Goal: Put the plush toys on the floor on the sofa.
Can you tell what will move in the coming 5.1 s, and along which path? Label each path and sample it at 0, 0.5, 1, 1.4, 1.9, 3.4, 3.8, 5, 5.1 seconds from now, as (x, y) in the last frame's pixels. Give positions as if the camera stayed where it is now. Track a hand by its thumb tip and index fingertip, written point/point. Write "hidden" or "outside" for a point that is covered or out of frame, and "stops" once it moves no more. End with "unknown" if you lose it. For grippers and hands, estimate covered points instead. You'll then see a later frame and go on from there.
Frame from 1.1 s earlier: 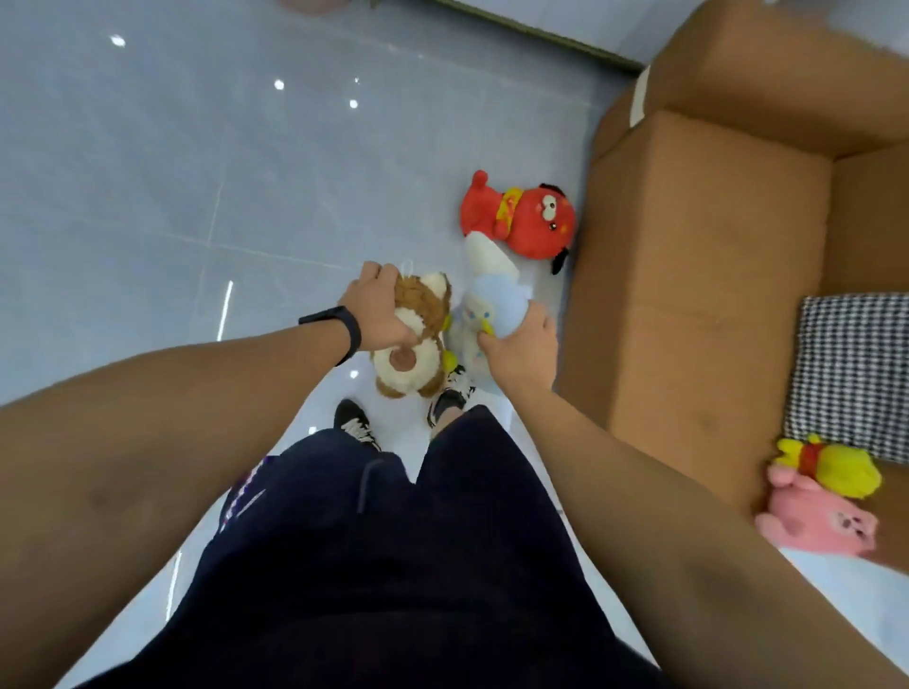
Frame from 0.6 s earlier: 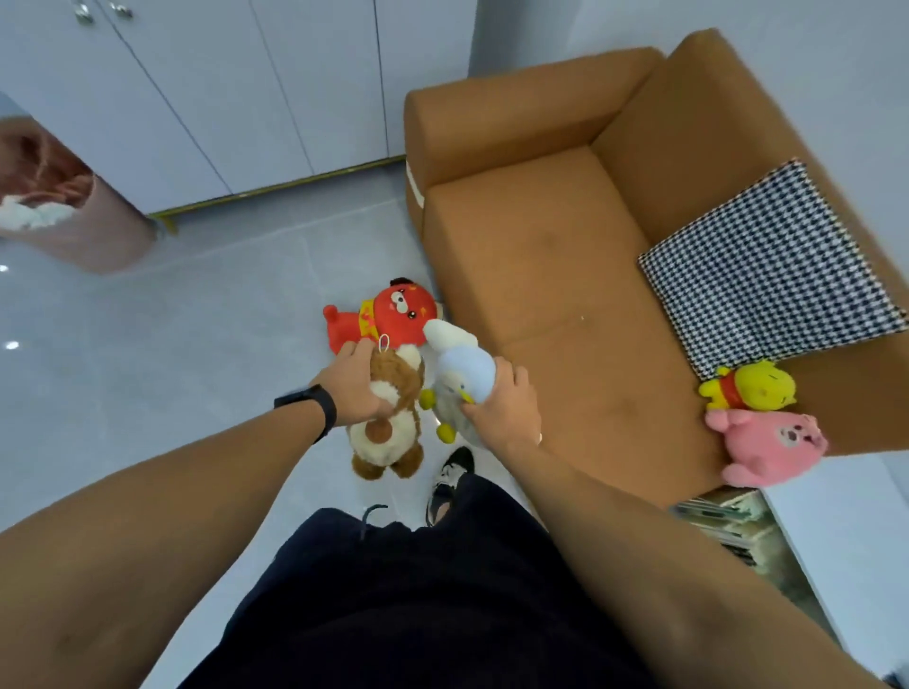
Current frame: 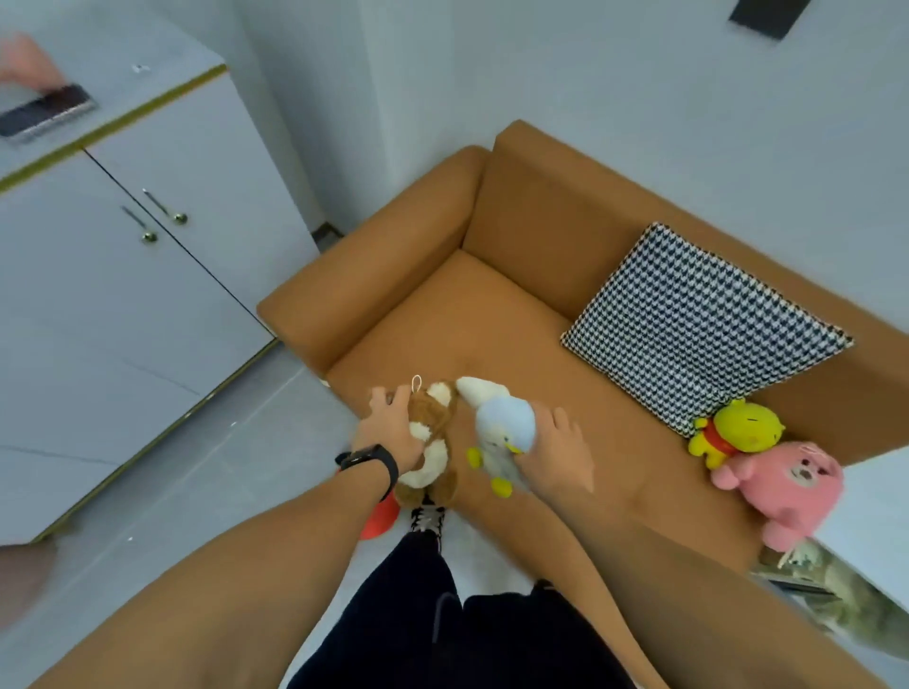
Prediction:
brown and white teddy bear: (428, 443) (456, 289) (491, 265) (478, 262) stops
light blue penguin plush: (500, 432) (514, 325) (525, 293) (526, 282) (533, 289) stops
red dog plush: (379, 517) (379, 517) (379, 517) (379, 517) (379, 517) (334, 598) (323, 602) (391, 633) (424, 622)
left hand: (419, 442)/(411, 399) (456, 277)/(466, 251) (491, 257)/(505, 227) (480, 304)/(481, 278) (420, 520)/(427, 518) (328, 584)/(318, 591) (309, 588)/(292, 586) unknown
right hand: (511, 453)/(527, 408) (533, 319)/(534, 293) (539, 294)/(545, 270) (525, 287)/(529, 260) (424, 467)/(427, 452) (332, 607)/(337, 599) (315, 604)/(314, 600) outside outside/(421, 684)

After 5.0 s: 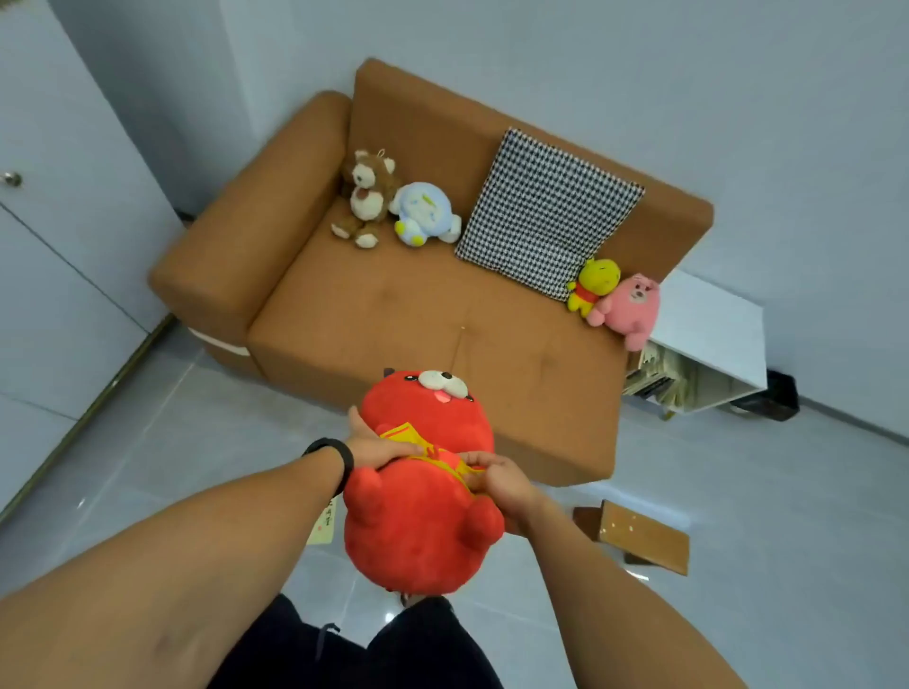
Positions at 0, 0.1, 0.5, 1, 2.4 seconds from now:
red dog plush: (422, 476) (453, 455) (512, 380) (530, 281) (525, 212)
right hand: (470, 496)/(448, 475) (500, 473)/(476, 453) (560, 395)/(539, 373) (560, 302)/(550, 289) (530, 236)/(528, 247)

